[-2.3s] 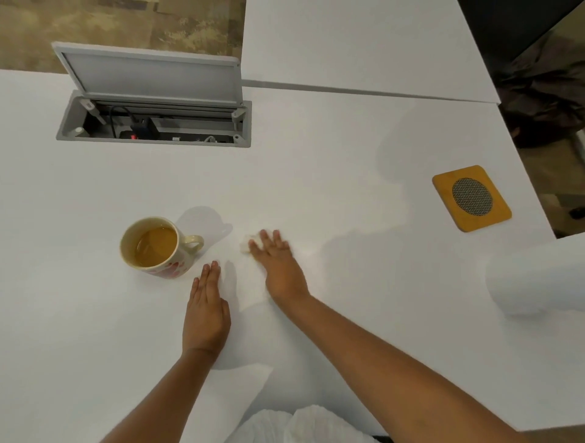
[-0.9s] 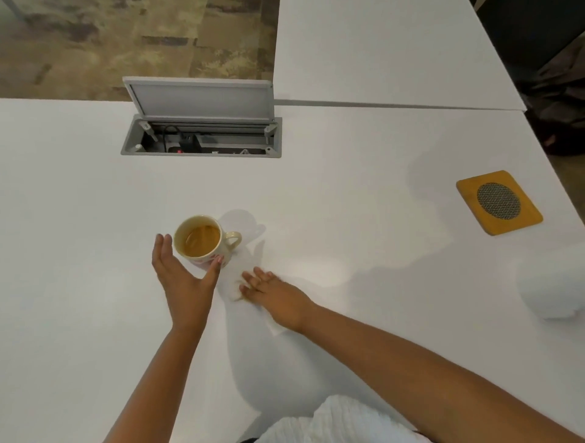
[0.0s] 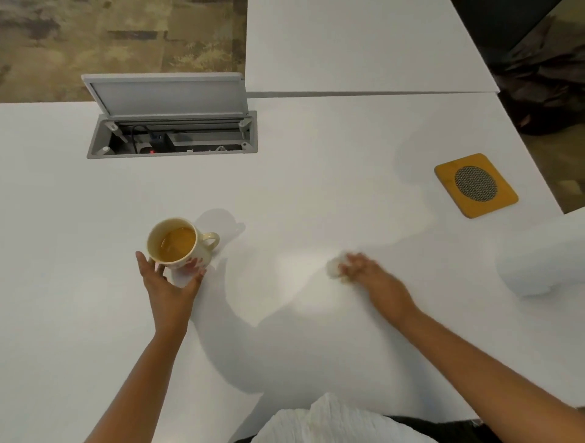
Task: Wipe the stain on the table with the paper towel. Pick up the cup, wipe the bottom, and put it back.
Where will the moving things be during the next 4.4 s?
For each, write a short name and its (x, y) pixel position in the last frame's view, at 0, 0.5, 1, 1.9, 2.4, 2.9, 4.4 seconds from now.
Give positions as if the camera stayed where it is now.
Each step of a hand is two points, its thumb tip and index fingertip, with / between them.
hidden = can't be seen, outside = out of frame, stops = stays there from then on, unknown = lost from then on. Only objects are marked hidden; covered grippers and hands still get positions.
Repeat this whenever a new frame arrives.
cream floral mug: (179, 247) (179, 247) (179, 247) (176, 242) (215, 236) (264, 239) (274, 234)
crumpled stained paper towel: (338, 269) (364, 265) (260, 272) (329, 256) (268, 248) hidden (312, 266)
left hand: (203, 268)/(142, 250) (212, 296)/(174, 276) (199, 261)/(133, 239) (201, 247)/(126, 215) (253, 255)/(155, 184) (307, 262)/(211, 172) (313, 270)/(238, 157)
right hand: (364, 280)/(346, 264) (361, 281)/(372, 264) (255, 281)/(256, 265) (321, 271)/(317, 251) (266, 266)/(255, 242) (281, 239)/(266, 227) (305, 253)/(290, 234)

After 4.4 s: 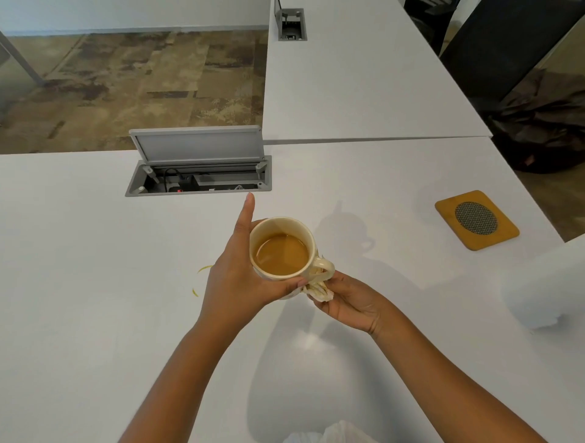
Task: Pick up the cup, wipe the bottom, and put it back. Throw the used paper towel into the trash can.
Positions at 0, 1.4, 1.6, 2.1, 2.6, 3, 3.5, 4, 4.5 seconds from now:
cream floral mug: (283, 253) (267, 268) (247, 266) (169, 277) (148, 280) (160, 287) (193, 274) (203, 270) (207, 276)
crumpled stained paper towel: (318, 289) (294, 319) (296, 294) (261, 253) (190, 270) (258, 237) (305, 262) (328, 295) (352, 299)
left hand: (315, 283)/(256, 192) (295, 292)/(229, 214) (273, 290)/(206, 216) (199, 293)/(120, 245) (180, 290)/(94, 258) (196, 297)/(111, 261) (221, 280)/(153, 254) (226, 274)/(163, 252) (286, 336)/(277, 305)
right hand: (311, 276)/(298, 260) (298, 315)/(284, 314) (298, 304)/(290, 296) (270, 253)/(271, 257) (188, 282)/(196, 278) (267, 241)/(259, 232) (314, 268)/(305, 257) (337, 307)/(332, 291) (363, 309)/(356, 298)

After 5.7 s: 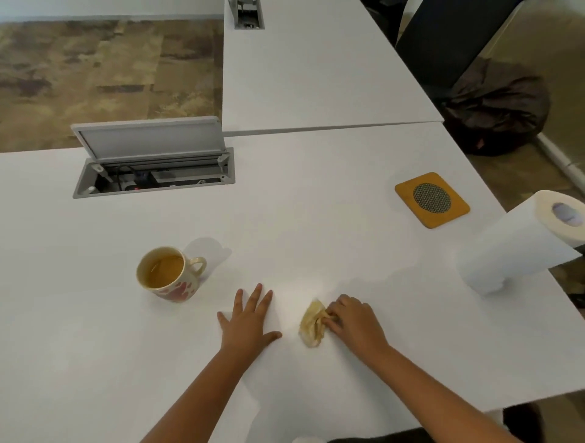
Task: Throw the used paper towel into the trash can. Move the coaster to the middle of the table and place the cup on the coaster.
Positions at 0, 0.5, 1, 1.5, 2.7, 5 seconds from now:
crumpled stained paper towel: (314, 323) (370, 316) (318, 301) (336, 297) outside hidden
left hand: (281, 332)/(268, 288) (282, 331)/(268, 288) (315, 307)/(318, 289) (326, 302)/(335, 298) outside unknown
right hand: (324, 319)/(328, 319) (382, 322)/(387, 325) (320, 308)/(328, 317) (335, 295)/(337, 286) unknown

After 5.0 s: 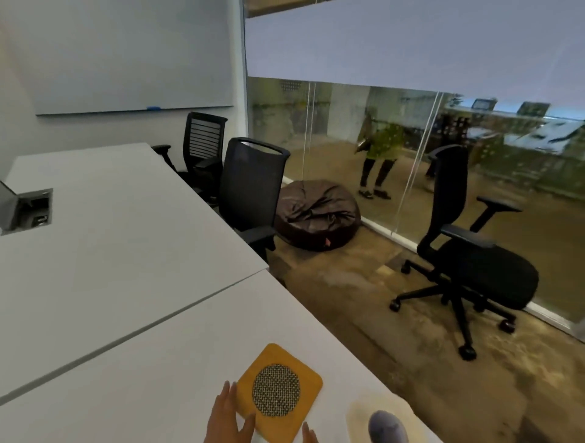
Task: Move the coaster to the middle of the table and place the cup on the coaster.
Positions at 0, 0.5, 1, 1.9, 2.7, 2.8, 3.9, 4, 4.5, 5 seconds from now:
square wooden coaster with mesh center: (276, 391) hidden hidden outside outside outside stops

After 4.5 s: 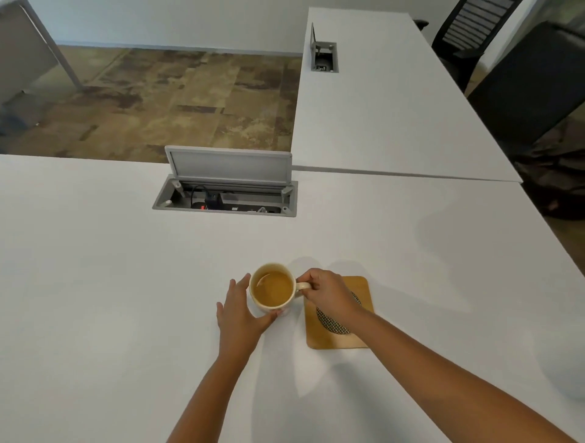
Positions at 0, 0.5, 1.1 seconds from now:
cream floral mug: (272, 289) (336, 295) (349, 302)
left hand: (285, 305)/(253, 273) (344, 314)/(317, 274) (360, 323)/(340, 285)
right hand: (303, 289)/(294, 284) (363, 306)/(360, 298) (375, 311)/(373, 304)

